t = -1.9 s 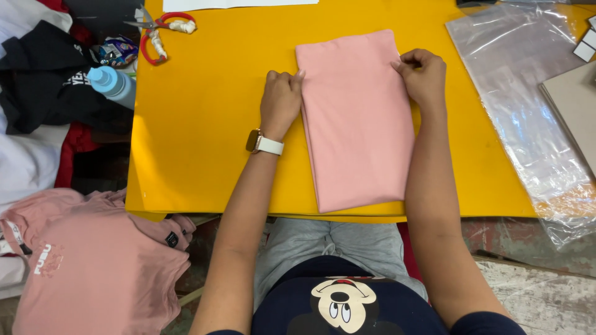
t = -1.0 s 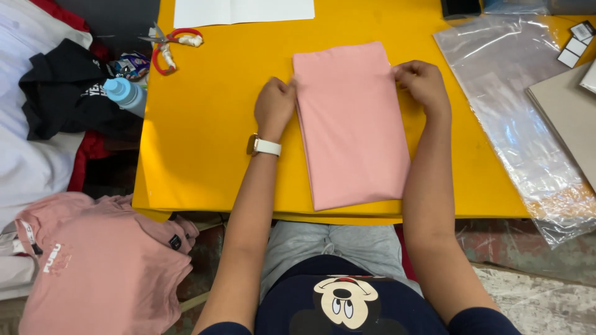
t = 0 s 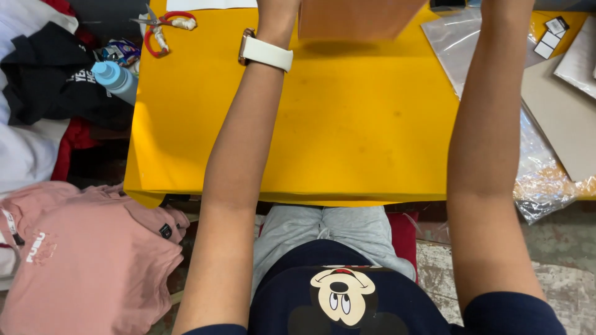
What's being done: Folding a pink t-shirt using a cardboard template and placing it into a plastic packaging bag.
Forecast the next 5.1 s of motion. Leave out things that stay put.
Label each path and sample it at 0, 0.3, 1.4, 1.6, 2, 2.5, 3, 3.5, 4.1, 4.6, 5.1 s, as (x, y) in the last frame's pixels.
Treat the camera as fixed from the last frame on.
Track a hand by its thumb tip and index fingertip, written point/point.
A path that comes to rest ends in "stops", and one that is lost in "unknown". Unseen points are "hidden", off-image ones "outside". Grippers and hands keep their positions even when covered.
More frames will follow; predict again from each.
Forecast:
folded pink t-shirt: (356, 19) (367, 81) (357, 80) (356, 80) (355, 77) (349, 80) (353, 85) (355, 80) (360, 81) stops
left hand: (306, 3)/(293, 6) (330, 113)/(318, 101) (350, 123)/(355, 123) (341, 123)/(345, 125) (335, 125)/(336, 127) (384, 158)/(381, 126) (399, 149)/(392, 127) (384, 157)/(392, 136) (318, 145)/(312, 133) (320, 143)/(317, 134) (359, 128)/(364, 110)
right hand: (422, 44)/(427, 37) (435, 107)/(439, 104) (332, 150)/(337, 134) (325, 144)/(332, 135) (336, 142)/(337, 142) (385, 110)/(383, 101) (409, 124)/(413, 118) (408, 133)/(408, 135) (411, 136)/(415, 135) (413, 133)/(417, 131) (373, 146)/(378, 123)

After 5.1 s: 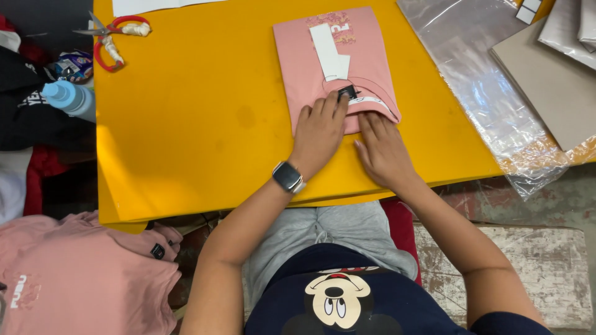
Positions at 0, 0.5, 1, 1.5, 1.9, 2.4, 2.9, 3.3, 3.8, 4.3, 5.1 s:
folded pink t-shirt: (335, 71) (333, 72) (342, 84) (373, 111) (368, 103) (372, 101) (372, 101) (480, 95) (395, 114) (365, 113) (353, 109)
white tissue paper sheet: (158, 5) (158, 5) (158, 5) (158, 5) (158, 5) outside outside (237, 16) (248, 89) (225, 95) (227, 89)
left hand: (341, 122)/(344, 103) (337, 129)/(339, 122) (358, 144)/(356, 142) (392, 119)/(389, 91) outside outside outside (289, 92)/(288, 93) (287, 133)/(283, 97) (266, 130)/(269, 96) (262, 131)/(271, 99)
right hand: (358, 140)/(360, 115) (364, 145)/(364, 130) (408, 141)/(385, 131) (403, 130)/(415, 112) (397, 125)/(403, 108) (399, 124)/(403, 112) (399, 123)/(403, 110) (504, 135)/(500, 123) (440, 132)/(434, 113) (411, 120)/(403, 105) (395, 107)/(392, 103)

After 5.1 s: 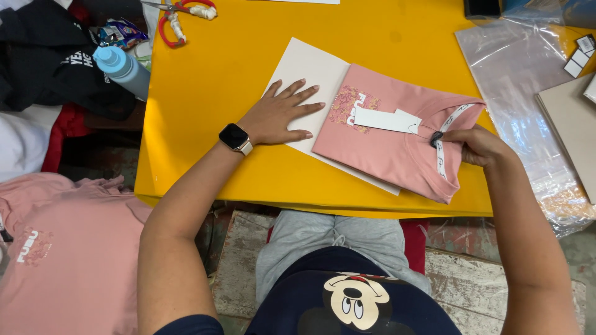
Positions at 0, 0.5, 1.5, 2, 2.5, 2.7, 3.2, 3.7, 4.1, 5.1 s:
folded pink t-shirt: (397, 130) (391, 131) (399, 152) (385, 174) (384, 175) (385, 172) (377, 183) (381, 180) stops
white tissue paper sheet: (321, 93) (322, 96) (362, 118) (375, 121) (369, 122) (367, 123) (375, 137) stops
clear plastic packaging bag: (523, 116) (523, 116) (523, 116) (523, 116) (523, 116) (523, 116) (535, 92) (354, 28) (308, 10) (372, 29)
left hand: (311, 136)/(324, 106) (313, 129)/(321, 94) (382, 189)/(376, 172) (357, 174)/(362, 152) (389, 142)/(373, 107) (387, 143)/(372, 107) (382, 144)/(384, 117) (383, 144)/(388, 119) (262, 69)/(272, 42) (331, 60)/(345, 50)
right hand: (441, 136)/(436, 131) (444, 134)/(465, 124) (428, 118)/(433, 99) (400, 175)/(410, 128) (386, 139)/(388, 108) (368, 109)/(366, 83) outside outside (383, 55)/(390, 39) (381, 75)/(383, 52)

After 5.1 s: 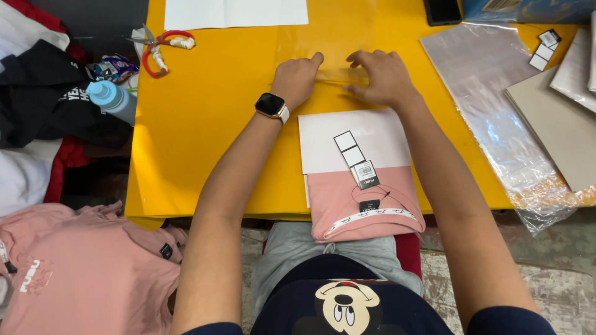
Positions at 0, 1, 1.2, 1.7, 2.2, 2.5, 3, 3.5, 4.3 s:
white tissue paper sheet: (355, 141) (355, 141) (355, 141) (350, 142) (355, 140) (355, 140) (355, 140) (355, 140) (344, 148)
clear plastic packaging bag: (328, 45) (350, 56) (352, 65) (349, 77) (354, 55) (357, 51) (354, 46) (356, 58) (356, 75)
left hand: (302, 76)/(315, 65) (329, 104)/(345, 100) (324, 118)/(345, 112) (293, 114)/(298, 115) (308, 95)/(315, 94) (325, 99)/(331, 84) (333, 70)/(342, 68) (321, 94)/(330, 90) (308, 111)/(316, 108)
right hand: (349, 85)/(349, 64) (396, 99)/(390, 92) (389, 125)/(385, 107) (379, 149)/(372, 127) (401, 64)/(396, 60) (406, 81)/(397, 75) (395, 80)/(397, 78) (402, 97)/(395, 90) (394, 135)/(382, 121)

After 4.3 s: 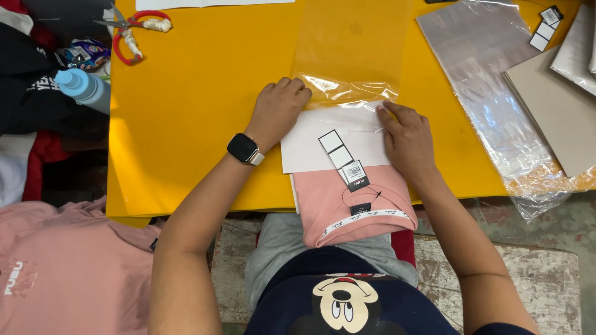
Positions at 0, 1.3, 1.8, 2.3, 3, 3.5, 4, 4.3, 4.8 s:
folded pink t-shirt: (349, 181) (346, 188) (348, 187) (344, 186) (334, 114) (336, 113) (334, 115) (335, 115) (316, 108)
white tissue paper sheet: (337, 139) (331, 146) (335, 143) (335, 141) (321, 77) (320, 77) (317, 79) (319, 78) (297, 72)
clear plastic packaging bag: (349, 61) (324, 81) (322, 92) (322, 98) (319, 81) (323, 84) (317, 82) (320, 82) (318, 110)
left hand: (298, 99)/(307, 96) (271, 148)/(276, 152) (288, 162)/(297, 159) (303, 186)/(304, 183) (309, 174)/(310, 171) (360, 168)/(367, 156) (363, 175)/(369, 162) (372, 172)/(381, 158) (378, 199)/(388, 184)
right hand: (389, 125)/(377, 109) (381, 147)/(363, 129) (383, 182)/(374, 162) (371, 222)/(375, 159) (375, 159)/(385, 140) (367, 187)/(359, 171) (348, 176)/(340, 144) (394, 188)/(371, 170) (420, 167)/(369, 153)

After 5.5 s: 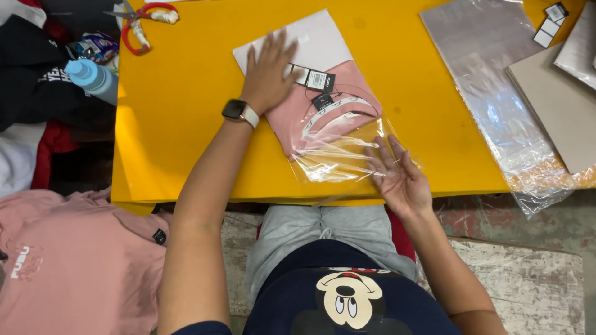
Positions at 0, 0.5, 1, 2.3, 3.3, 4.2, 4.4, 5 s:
folded pink t-shirt: (315, 95) (308, 95) (307, 100) (316, 139) (283, 77) (293, 93) stops
white tissue paper sheet: (296, 54) (288, 56) (285, 57) (309, 180) (247, 56) (260, 62) stops
clear plastic packaging bag: (324, 107) (317, 108) (317, 108) (320, 127) (297, 86) (307, 93) stops
left hand: (300, 69)/(293, 43) (324, 70)/(315, 37) (297, 92)/(301, 67) (300, 118)/(294, 81) (349, 156)/(359, 145) (282, 78)/(267, 51) (280, 81)/(262, 52) (263, 58)/(243, 37)
right hand: (405, 152)/(389, 138) (377, 104)/(382, 70) (367, 95)/(365, 62) (373, 140)/(374, 113) (392, 162)/(388, 160) (329, 108)/(322, 102) (332, 114)/(325, 110) (314, 141)/(315, 95)

